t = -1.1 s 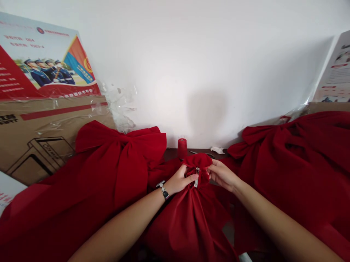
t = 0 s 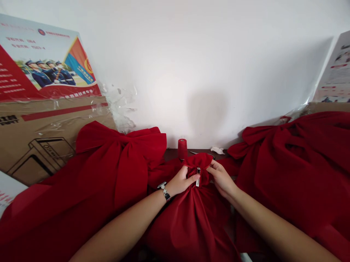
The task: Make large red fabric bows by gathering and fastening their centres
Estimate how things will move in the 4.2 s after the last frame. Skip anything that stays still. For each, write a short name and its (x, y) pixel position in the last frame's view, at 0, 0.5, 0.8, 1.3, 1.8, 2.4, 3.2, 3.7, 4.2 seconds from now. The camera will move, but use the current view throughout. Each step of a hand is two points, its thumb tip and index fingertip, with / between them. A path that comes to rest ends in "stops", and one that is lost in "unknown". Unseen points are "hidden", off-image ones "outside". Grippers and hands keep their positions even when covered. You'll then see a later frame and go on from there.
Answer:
sewing needle with red thread: (209, 172) (210, 169) (210, 167) (225, 149) (236, 147) (214, 156) (204, 170) (216, 155) hidden
left hand: (199, 175)/(198, 164) (200, 174)/(198, 163) (200, 175)/(199, 164) (200, 174)/(200, 169) (201, 176)/(199, 175) (198, 171)/(198, 166) (195, 168)/(195, 165) (195, 168)/(196, 163) (198, 173)/(198, 165)
right hand: (202, 166)/(201, 162) (203, 165)/(202, 159) (206, 162)/(207, 163) (229, 145)/(230, 147) (237, 142)/(240, 145) (212, 158)/(214, 158) (201, 173)/(206, 175) (218, 158)/(216, 156) unknown

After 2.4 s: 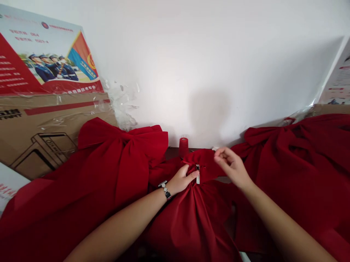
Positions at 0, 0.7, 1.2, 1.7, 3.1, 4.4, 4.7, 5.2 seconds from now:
silver metal clip: (198, 174) (196, 171) (195, 171) (197, 174) (191, 165) (197, 170) (198, 170) (199, 173)
sewing needle with red thread: (215, 155) (205, 170) (217, 154) hidden (210, 154) (207, 165) (207, 166) (207, 169)
right hand: (214, 158)/(216, 157) (203, 172)/(207, 174) (220, 158)/(217, 156) unknown

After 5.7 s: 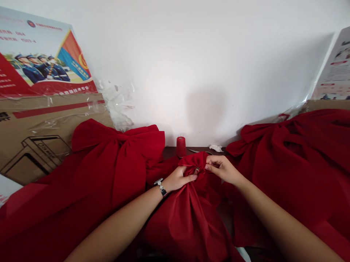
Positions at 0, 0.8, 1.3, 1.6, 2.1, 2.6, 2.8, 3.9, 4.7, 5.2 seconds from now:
silver metal clip: (196, 172) (195, 170) (196, 172) (194, 169) (194, 167) (193, 176) (193, 175) (191, 165) (192, 168) (191, 169)
sewing needle with red thread: (205, 168) (204, 166) (205, 167) (201, 167) (201, 163) hidden hidden (206, 157) (195, 167) (195, 167)
left hand: (198, 176)/(200, 168) (198, 174)/(198, 169) (198, 175)/(200, 168) (197, 172)/(197, 165) (196, 171)/(195, 165) (197, 171)/(195, 166) (198, 174)/(196, 170) (193, 166)/(194, 162) (193, 166)/(195, 165) (192, 166)/(195, 166)
right hand: (203, 166)/(206, 170) (204, 164)/(206, 168) (203, 166)/(207, 171) (201, 163)/(203, 168) (202, 163)/(200, 161) (198, 166)/(195, 165) (197, 169)/(194, 171) (209, 158)/(207, 158) (199, 176)/(192, 172) (199, 176)/(193, 173)

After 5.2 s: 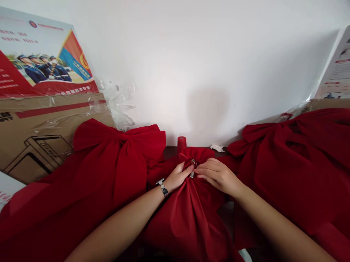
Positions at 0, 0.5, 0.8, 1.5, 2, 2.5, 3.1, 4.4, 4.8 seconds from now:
silver metal clip: (192, 169) (193, 169) (194, 170) (195, 171) (197, 169) (196, 169) (197, 175) (198, 172) (196, 171)
sewing needle with red thread: (196, 167) (196, 167) (197, 169) (198, 170) (199, 169) (199, 169) (204, 168) (206, 167) (220, 147)
left hand: (193, 165)/(196, 166) (194, 165)/(196, 167) (194, 166)/(197, 166) (195, 167)/(198, 166) (197, 169)/(195, 163) (196, 170)/(196, 163) (197, 171)/(201, 164) (200, 173)/(201, 164) (197, 170)/(198, 162)
right hand: (200, 176)/(194, 173) (199, 175)/(194, 172) (199, 174)/(198, 174) (198, 175)/(200, 173) (200, 168)/(205, 177) (198, 168)/(203, 176) (204, 163)/(203, 166) (205, 159)/(206, 162) (232, 141)/(231, 146)

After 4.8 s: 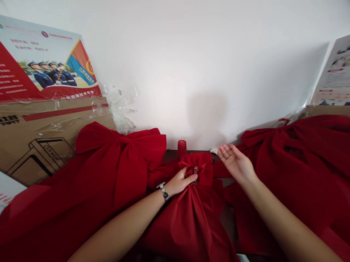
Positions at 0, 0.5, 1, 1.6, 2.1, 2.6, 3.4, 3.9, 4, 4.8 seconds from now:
sewing needle with red thread: (220, 151) (222, 149) (203, 165) (206, 167) (206, 168) (207, 168) (205, 170) (204, 166) (203, 167) (202, 167)
left hand: (197, 174)/(198, 166) (199, 174)/(198, 165) (195, 169)/(192, 159) (198, 173)/(196, 163) (198, 174)/(196, 166) (198, 175)/(197, 167) (198, 175)/(197, 166) (197, 173)/(194, 168) stops
right hand: (232, 145)/(231, 150) (220, 150)/(221, 152) (204, 164)/(204, 165) (204, 166)/(199, 164) (206, 164)/(210, 170) (205, 166)/(209, 172) (203, 167)/(208, 173) (203, 165)/(202, 165) (202, 166)/(201, 165) (202, 167)/(202, 169)

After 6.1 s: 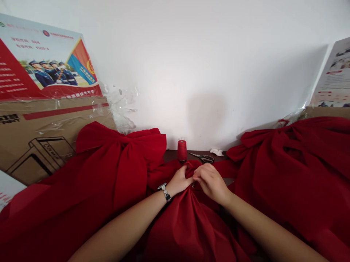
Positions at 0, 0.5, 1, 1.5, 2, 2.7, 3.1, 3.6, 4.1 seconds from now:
silver metal clip: (193, 177) (190, 165) (190, 167) (192, 166) (194, 168) (196, 169) (198, 170) (198, 171) hidden
sewing needle with red thread: (194, 178) (199, 196) (196, 175) (195, 174) (197, 175) (197, 177) (196, 177) (196, 177) hidden
left hand: (199, 178)/(196, 168) (191, 167)/(186, 164) (189, 169)/(186, 167) (188, 165)/(188, 166) (190, 168)/(192, 165) (194, 170)/(190, 168) (195, 172)/(192, 170) (194, 173)/(193, 170) (196, 174)/(195, 173)
right hand: (196, 176)/(196, 181) (200, 197)/(201, 198) (196, 176)/(196, 176) (196, 180)/(190, 168) (197, 180)/(194, 171) (197, 184)/(195, 177) stops

